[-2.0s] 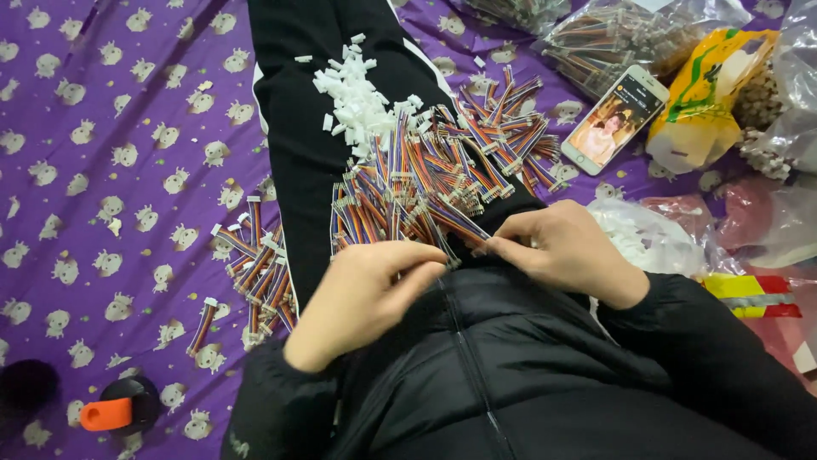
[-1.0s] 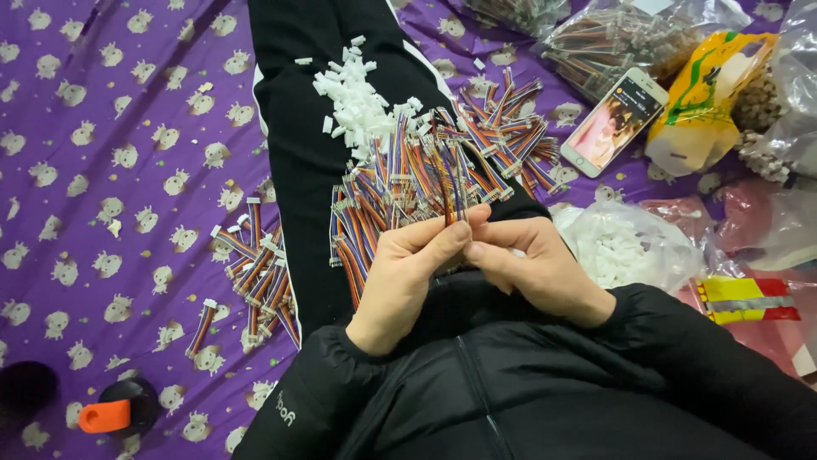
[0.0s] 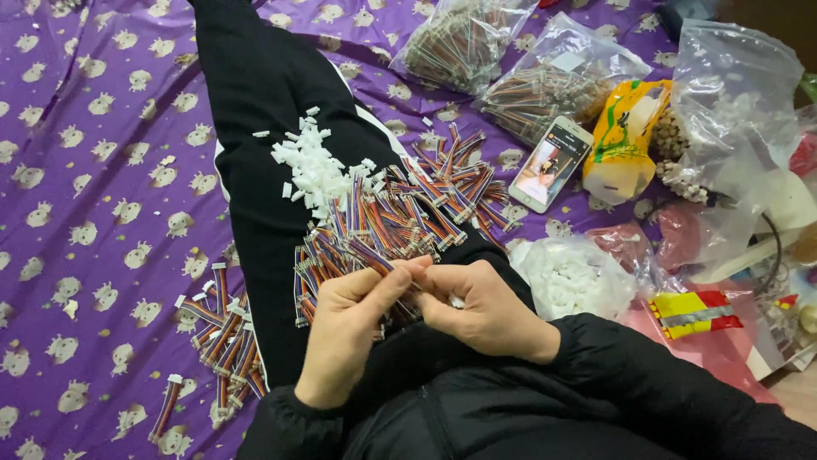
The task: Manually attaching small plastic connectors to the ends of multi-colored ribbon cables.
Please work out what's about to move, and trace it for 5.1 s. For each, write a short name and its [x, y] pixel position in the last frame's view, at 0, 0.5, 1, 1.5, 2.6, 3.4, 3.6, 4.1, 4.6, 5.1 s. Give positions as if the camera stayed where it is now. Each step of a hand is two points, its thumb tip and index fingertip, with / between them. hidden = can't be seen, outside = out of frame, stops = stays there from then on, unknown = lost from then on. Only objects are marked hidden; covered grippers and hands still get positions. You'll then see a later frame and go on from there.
multi-colored ribbon cable: [379, 262] [391, 318] [395, 333] [400, 330] [409, 290] [411, 287] [402, 281] [408, 284] [409, 289] [411, 299]
small white plastic connector: hidden hidden hidden hidden hidden hidden hidden [431, 254] [416, 266] [416, 285]
handful of white plastic connectors: [456, 302] [458, 284] [461, 267] hidden [462, 263] [457, 267] [445, 275] [450, 275] [445, 289] [450, 298]
left hand: [401, 275]/[417, 297] [395, 283]/[414, 278] [413, 299]/[417, 321] [415, 298]/[425, 310] [411, 290]/[419, 283] [405, 290]/[411, 280] [401, 287]/[412, 278] [405, 296]/[416, 285] [406, 300]/[422, 289] [412, 308]/[428, 309]
right hand: [419, 303]/[428, 315] [423, 267]/[402, 276] [413, 276]/[409, 276] [427, 264]/[409, 269] [416, 265]/[400, 272] [415, 265]/[401, 273] [432, 242]/[396, 240] [440, 262]/[418, 241] [429, 266]/[398, 266] [424, 283]/[418, 287]

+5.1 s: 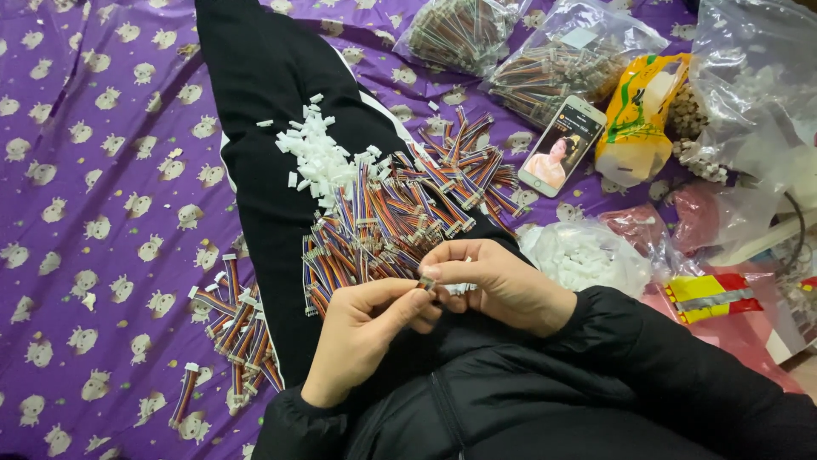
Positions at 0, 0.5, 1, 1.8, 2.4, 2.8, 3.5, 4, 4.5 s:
multi-colored ribbon cable: [420, 289] [403, 316] [398, 322] [386, 324] [396, 303] [396, 288] [394, 286] [392, 283] [389, 276]
small white plastic connector: [425, 275] [437, 281] [434, 285] [425, 287] [415, 288] [409, 276] stops
handful of white plastic connectors: [460, 287] [473, 286] [471, 279] [467, 268] [456, 270] [450, 268] [451, 269] [446, 269] [450, 263]
left hand: [421, 299]/[437, 299] [415, 309]/[426, 312] [416, 307]/[428, 313] [411, 307]/[421, 317] [405, 306]/[411, 315] [401, 292]/[407, 304] [389, 288]/[400, 307] [388, 288]/[388, 317] [394, 284]/[387, 287]
right hand: [433, 273]/[427, 277] [444, 281]/[431, 275] [445, 287]/[428, 278] [436, 291]/[421, 278] [421, 288]/[410, 275] [410, 283]/[404, 266] [415, 282]/[407, 265] [406, 278]/[401, 262] [411, 270]/[406, 257]

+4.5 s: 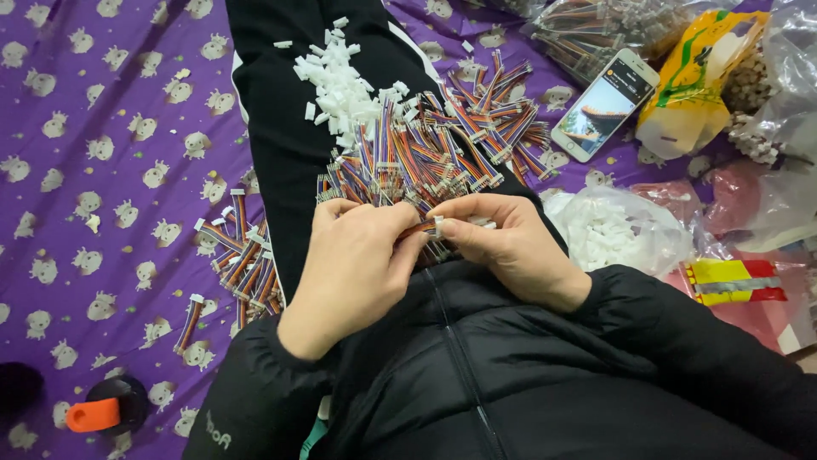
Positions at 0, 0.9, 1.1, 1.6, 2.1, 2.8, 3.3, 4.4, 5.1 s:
multi-colored ribbon cable: hidden hidden [434, 226] [458, 209] [443, 220] [414, 203] [411, 202] [445, 270] [451, 226]
left hand: [421, 238]/[413, 241] [299, 221]/[301, 207] [340, 214]/[351, 210] [441, 244]/[454, 211] [449, 230]/[472, 217] [457, 221]/[473, 208] [443, 214]/[456, 214] [453, 242]/[472, 240] [463, 225]/[468, 208]
right hand: [440, 226]/[435, 212] [467, 212]/[472, 218] [464, 246]/[461, 242] [491, 207]/[491, 218] [474, 210]/[489, 246] [452, 245]/[481, 278] [452, 241]/[478, 277] [445, 211]/[443, 227] [456, 189]/[445, 198]

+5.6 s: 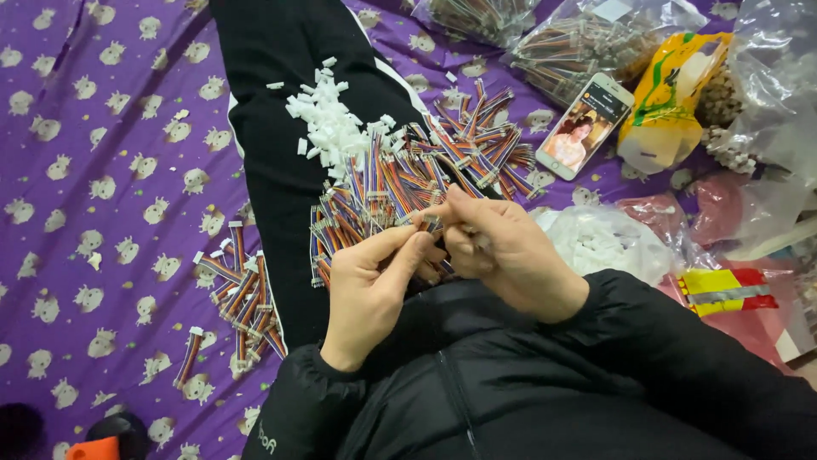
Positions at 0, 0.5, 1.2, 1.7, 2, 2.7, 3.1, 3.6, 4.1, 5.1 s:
multi-colored ribbon cable: [431, 245] [430, 255] [429, 250] [427, 252] [438, 261] [431, 265] [433, 281] [393, 302] [384, 299] [399, 283]
small white plastic connector: hidden hidden hidden [446, 226] [441, 239] [430, 248] [439, 269] [443, 261] [439, 259] [432, 264]
handful of white plastic connectors: [480, 239] [485, 251] [483, 248] [479, 249] [479, 258] [490, 260] [495, 277] [494, 268] [490, 266] [476, 253]
left hand: [426, 237]/[438, 232] [422, 240]/[430, 235] [424, 245]/[434, 237] [426, 248]/[435, 241] [440, 270]/[450, 266] [431, 269]/[443, 269] [438, 289]/[452, 289] [426, 286]/[432, 291] [420, 280]/[428, 289] [415, 287]/[418, 294]
right hand: [457, 187]/[424, 208] [455, 212]/[431, 213] [448, 207]/[442, 233] [457, 224]/[429, 207] [444, 222]/[428, 230] [447, 250]/[427, 251] [454, 273]/[437, 277] [455, 270]/[441, 265] [450, 267]/[435, 259] [443, 272]/[427, 262]

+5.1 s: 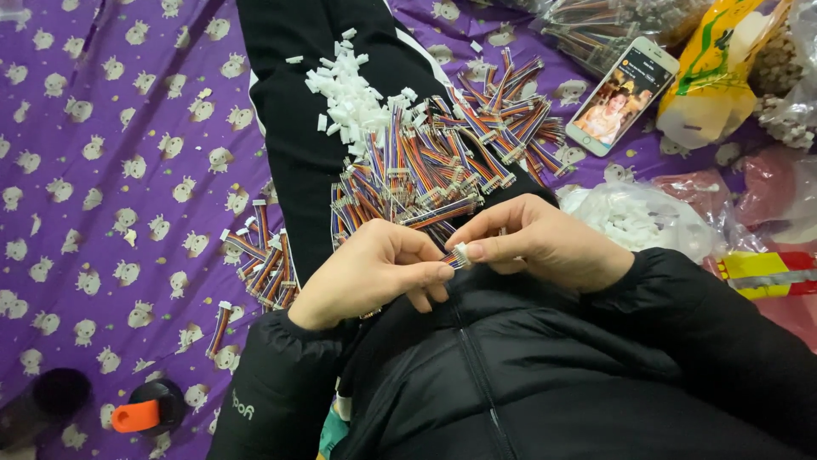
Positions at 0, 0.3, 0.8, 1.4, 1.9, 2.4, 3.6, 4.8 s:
multi-colored ribbon cable: [428, 271] [435, 269] [439, 254] [411, 272] [430, 260] [437, 248] [433, 235] hidden
small white plastic connector: [461, 252] [462, 257] [455, 245] [450, 242] [448, 244] [453, 239] [452, 233] hidden
left hand: [444, 275]/[447, 283] [443, 275]/[446, 282] [443, 264]/[448, 274] [431, 241]/[439, 255] [427, 273]/[444, 260] [436, 251]/[441, 273] [442, 245]/[436, 253] [441, 249]/[441, 235]
right hand: [473, 260]/[456, 249] [469, 265]/[457, 255] [458, 250]/[450, 236] [461, 249]/[450, 235] [457, 247]/[443, 244] [461, 244]/[453, 230] [458, 238]/[445, 233] [470, 221]/[480, 215]

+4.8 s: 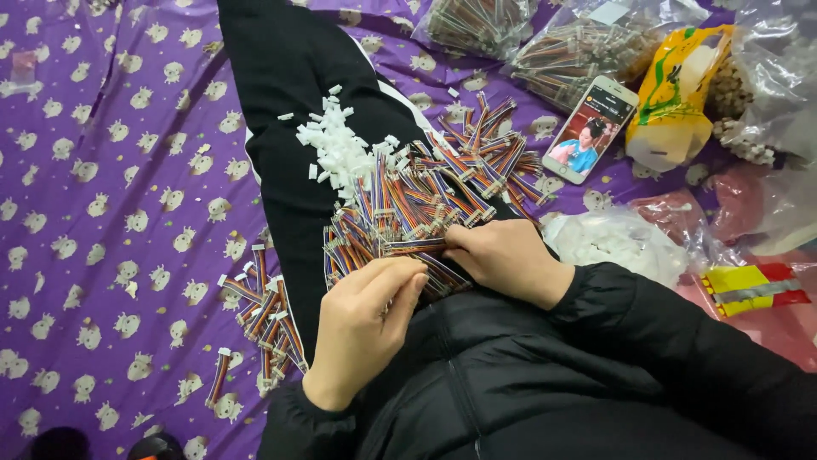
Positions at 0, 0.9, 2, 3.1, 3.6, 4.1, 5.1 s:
multi-colored ribbon cable: [419, 245] [408, 236] [424, 290] [414, 249] [426, 268] [435, 275] [412, 301]
small white plastic connector: hidden hidden hidden hidden [444, 233] [442, 259] [448, 269]
handful of white plastic connectors: hidden hidden hidden [463, 239] [463, 262] [478, 265] hidden
left hand: [421, 279]/[420, 266] [434, 265]/[450, 249] [444, 261]/[446, 300] [416, 247]/[431, 249] [429, 259]/[440, 267] [437, 281]/[449, 280] [423, 289]/[434, 300]
right hand: [453, 249]/[461, 243] [438, 280]/[434, 289] [435, 244]/[428, 256] [461, 221]/[434, 204] [446, 234]/[416, 224] [450, 252]/[435, 244] [460, 276]/[441, 262]

